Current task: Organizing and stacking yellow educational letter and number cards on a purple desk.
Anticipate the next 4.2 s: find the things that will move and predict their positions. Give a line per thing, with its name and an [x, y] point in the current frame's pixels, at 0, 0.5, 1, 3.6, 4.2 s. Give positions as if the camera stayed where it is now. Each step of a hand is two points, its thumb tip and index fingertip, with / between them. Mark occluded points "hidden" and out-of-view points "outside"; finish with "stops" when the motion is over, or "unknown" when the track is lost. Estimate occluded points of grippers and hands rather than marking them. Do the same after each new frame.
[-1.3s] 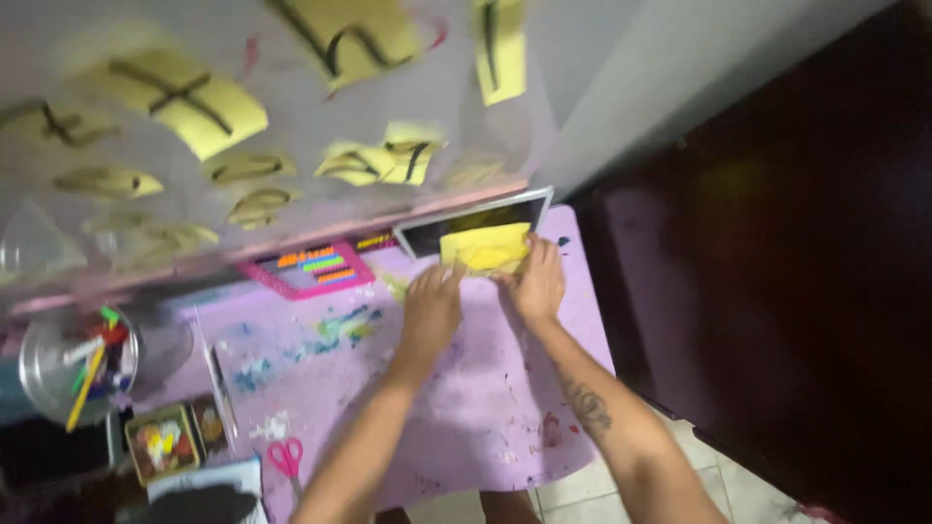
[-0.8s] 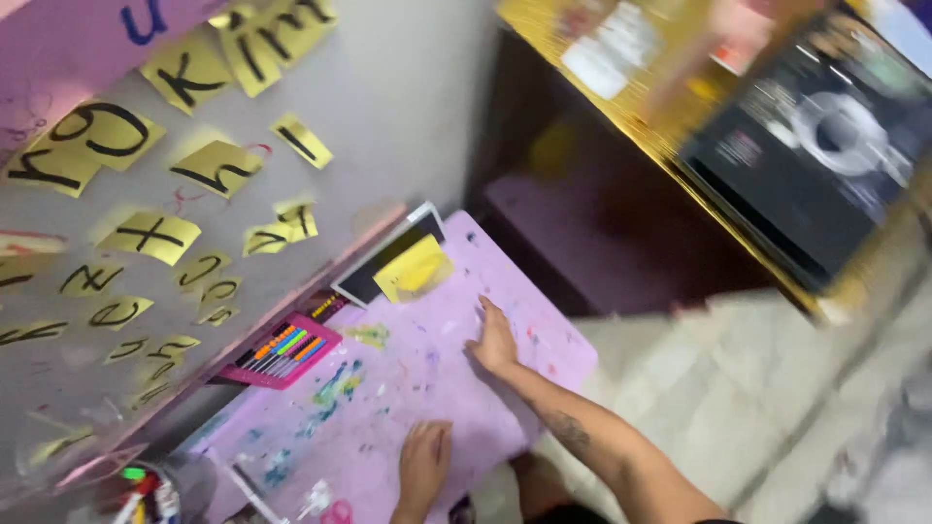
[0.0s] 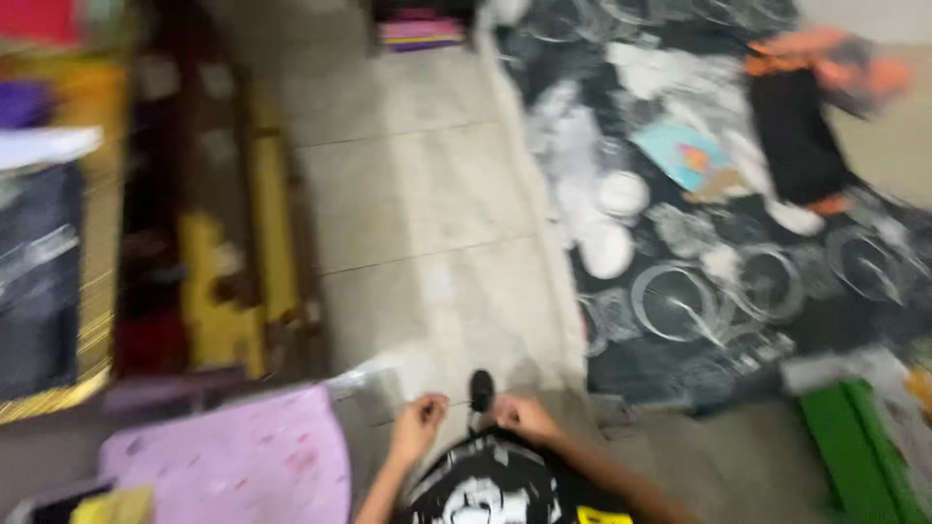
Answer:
small whitish bag: hidden hidden hidden [525, 60] [628, 52]
left hand: [445, 403]/[444, 403] [512, 278]/[508, 272] [516, 161]/[512, 162] [466, 103]/[462, 90] [629, 47]/[623, 48]
right hand: [499, 421]/[500, 414] [579, 310]/[581, 306] [595, 253]/[592, 255] [553, 77]/[554, 73] [665, 39]/[675, 32]

